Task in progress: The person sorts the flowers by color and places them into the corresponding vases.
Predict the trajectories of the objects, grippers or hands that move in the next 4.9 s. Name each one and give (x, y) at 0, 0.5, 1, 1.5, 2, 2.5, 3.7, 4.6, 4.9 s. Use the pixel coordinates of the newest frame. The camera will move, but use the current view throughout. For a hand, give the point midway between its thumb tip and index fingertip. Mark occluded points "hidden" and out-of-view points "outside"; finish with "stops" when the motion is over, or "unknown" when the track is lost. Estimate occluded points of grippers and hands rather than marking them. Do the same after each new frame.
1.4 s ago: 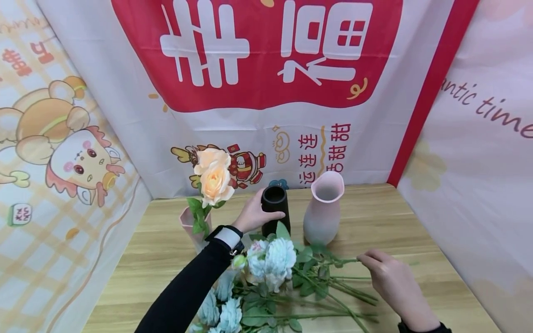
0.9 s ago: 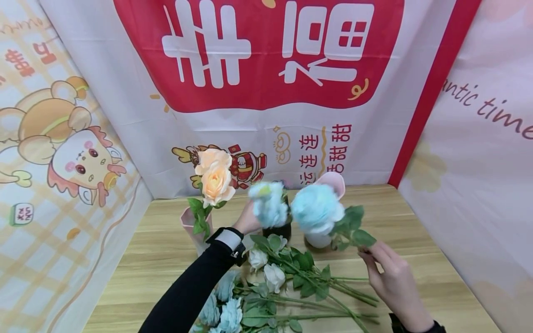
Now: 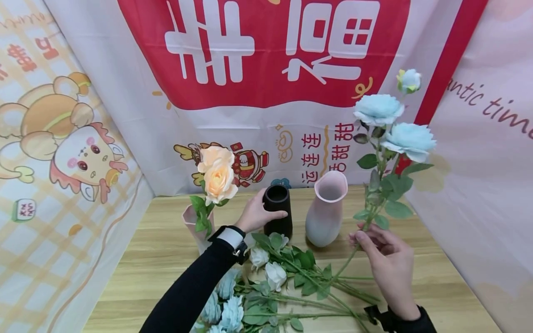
light blue artificial flower stem: (388, 157) (397, 157) (418, 160) (433, 156) (426, 143) (394, 132) (325, 111) (260, 147) (243, 159)
right hand: (354, 230) (349, 223) (348, 211) (349, 198) (342, 178) (321, 174) (284, 169) (266, 192) (268, 192)

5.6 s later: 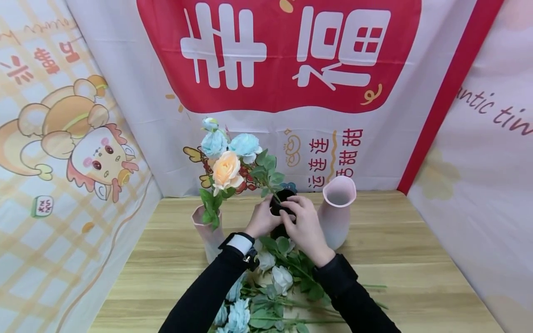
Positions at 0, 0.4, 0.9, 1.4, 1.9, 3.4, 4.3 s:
right hand: (277, 208) (267, 204) (268, 199) (271, 202) (277, 219) (295, 306) (296, 302)

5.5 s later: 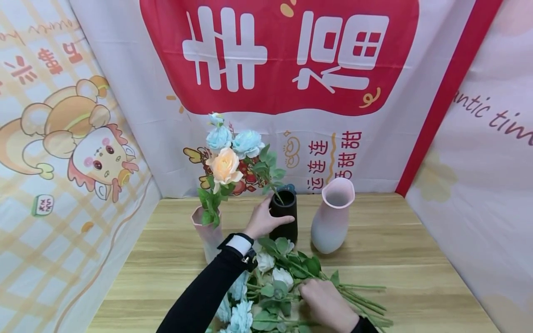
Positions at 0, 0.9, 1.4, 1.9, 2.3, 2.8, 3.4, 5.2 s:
light blue artificial flower stem: (266, 290) (278, 281) (279, 278) (283, 281) (284, 280) (293, 274) (304, 269) (324, 215)
right hand: (302, 300) (319, 284) (322, 284) (327, 290) (332, 287) (348, 277) (355, 267) (355, 244)

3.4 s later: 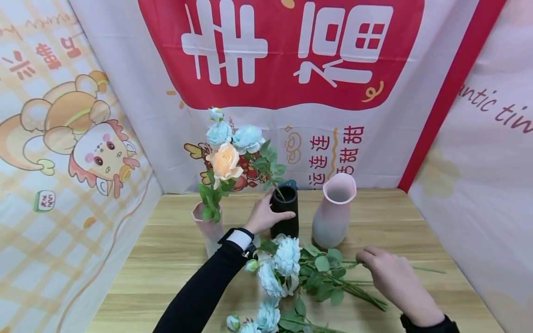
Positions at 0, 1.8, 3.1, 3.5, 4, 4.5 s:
light blue artificial flower stem: (305, 265) (325, 212) (409, 182) (439, 171) (445, 180) (448, 193)
right hand: (356, 263) (356, 241) (352, 225) (357, 209) (361, 203) (373, 193)

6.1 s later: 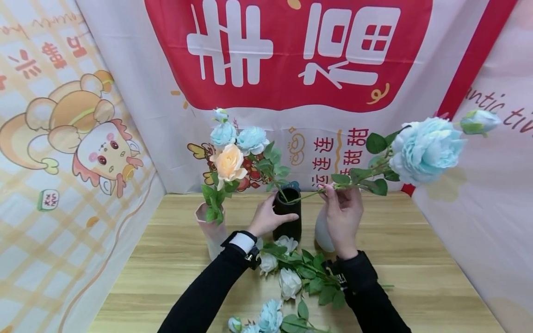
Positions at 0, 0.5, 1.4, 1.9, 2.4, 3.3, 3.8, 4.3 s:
light blue artificial flower stem: (391, 164) (361, 166) (309, 151) (288, 160) (316, 165) (332, 169) stops
right hand: (327, 182) (310, 184) (290, 193) (288, 198) (292, 203) (294, 242) (299, 264) (305, 287)

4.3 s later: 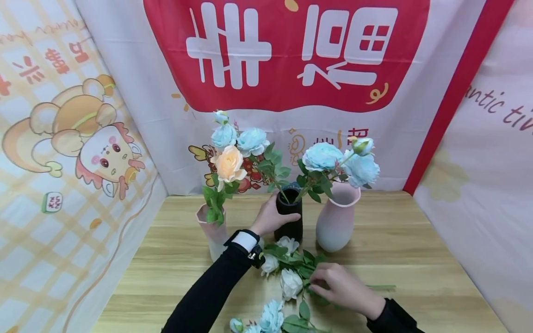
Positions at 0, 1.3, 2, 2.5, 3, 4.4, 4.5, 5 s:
light blue artificial flower stem: (289, 323) (289, 323) (287, 320) (288, 320) (288, 319) (288, 323) (287, 323) (282, 309)
right hand: (306, 287) (315, 332) (315, 325) (333, 319) (332, 322) (325, 310) (324, 308) (323, 294)

